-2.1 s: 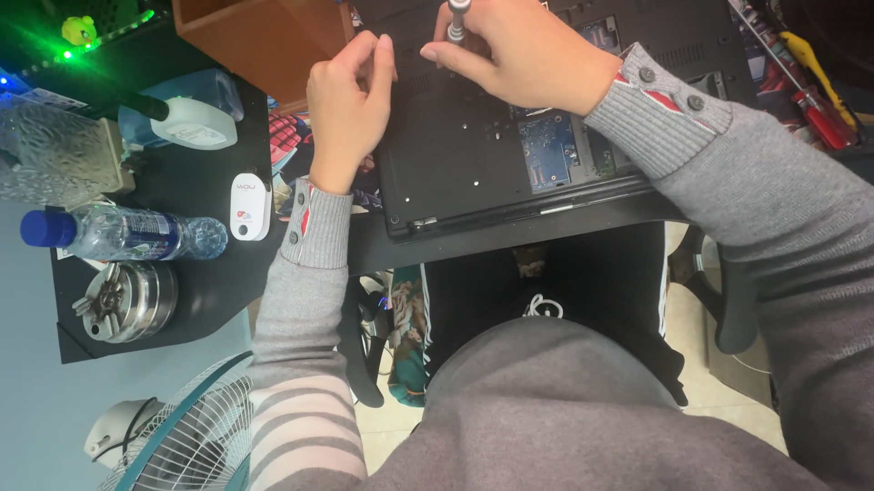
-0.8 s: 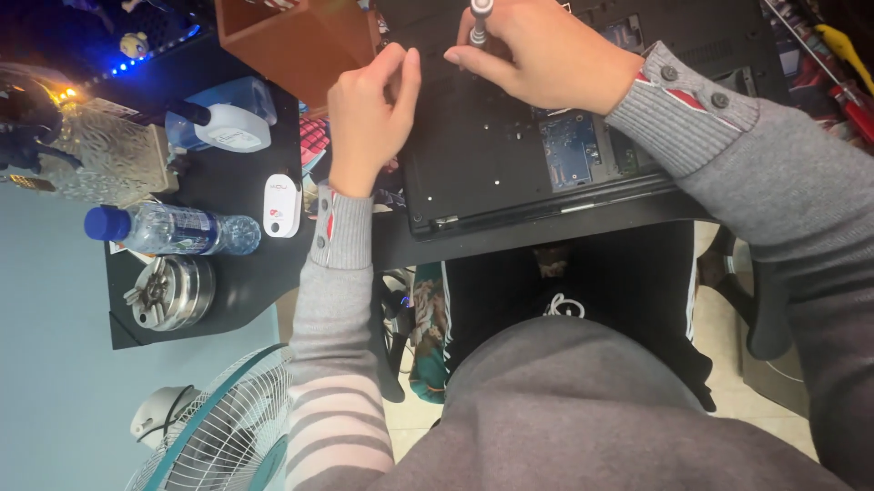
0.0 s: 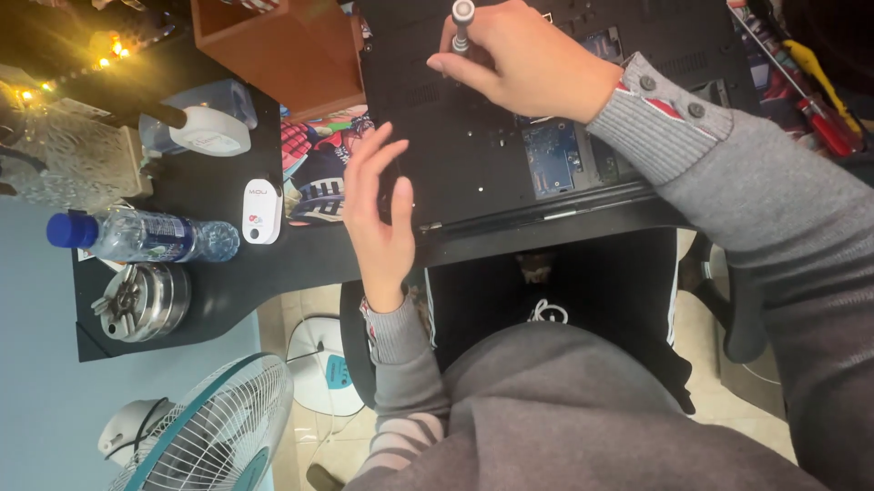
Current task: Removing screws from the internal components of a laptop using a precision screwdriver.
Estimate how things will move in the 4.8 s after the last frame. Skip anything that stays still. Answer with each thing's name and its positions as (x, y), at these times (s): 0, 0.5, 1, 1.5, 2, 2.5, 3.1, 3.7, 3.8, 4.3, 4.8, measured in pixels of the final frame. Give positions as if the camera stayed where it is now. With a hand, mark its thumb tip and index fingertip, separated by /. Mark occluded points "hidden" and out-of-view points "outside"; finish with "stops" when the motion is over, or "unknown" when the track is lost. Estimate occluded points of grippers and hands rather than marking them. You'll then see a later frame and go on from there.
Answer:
left hand: (400, 176)/(406, 146) (432, 176)/(427, 131) (436, 175)/(437, 141) stops

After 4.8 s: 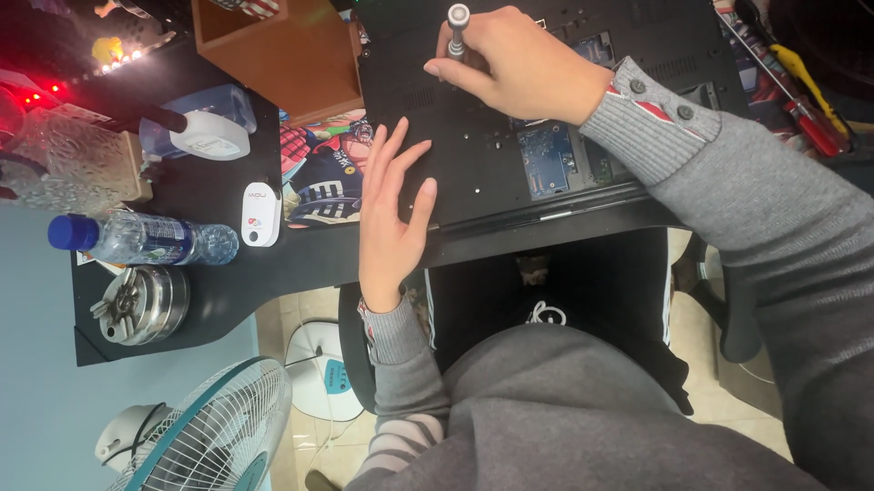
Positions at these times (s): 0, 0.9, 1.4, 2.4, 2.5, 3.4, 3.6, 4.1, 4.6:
right hand: (429, 66)/(451, 73) (429, 67)/(450, 74) (432, 60)/(458, 73) (441, 41)/(456, 47) (439, 44)/(454, 51) (440, 47)/(456, 51) (439, 51)/(454, 60) stops

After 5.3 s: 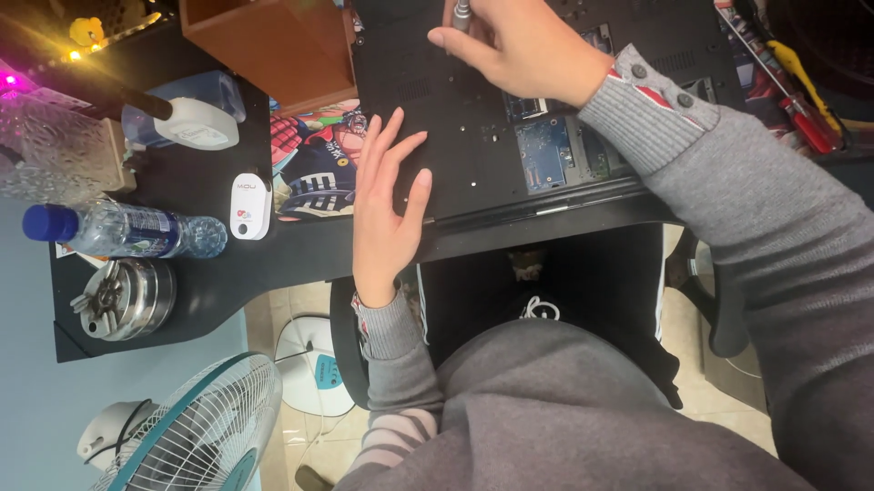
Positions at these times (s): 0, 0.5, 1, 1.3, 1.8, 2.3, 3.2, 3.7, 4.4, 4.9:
right hand: (438, 38)/(453, 39) (435, 45)/(445, 42) (429, 55)/(480, 69) (431, 56)/(454, 62) (431, 55)/(456, 64) (430, 56)/(459, 68) (430, 57)/(457, 68) (430, 56)/(456, 66) (430, 57)/(455, 64) (437, 31)/(446, 37)

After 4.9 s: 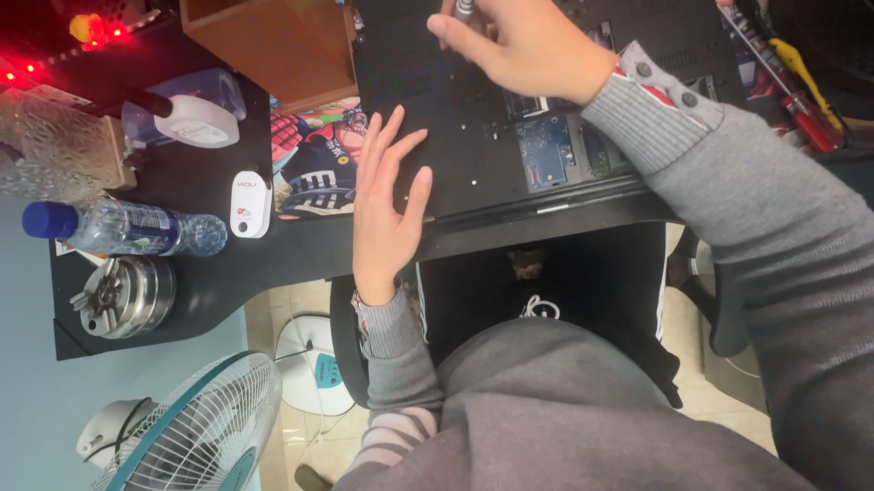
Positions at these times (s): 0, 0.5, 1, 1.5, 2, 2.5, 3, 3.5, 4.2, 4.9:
silver precision screwdriver: (464, 11) (453, 28) (429, 21) (432, 21) (437, 21) stops
right hand: (438, 27)/(447, 33) (424, 53)/(435, 57) (409, 48)/(420, 45) (410, 48)/(421, 43) (406, 51)/(427, 50) (407, 46)/(429, 49) stops

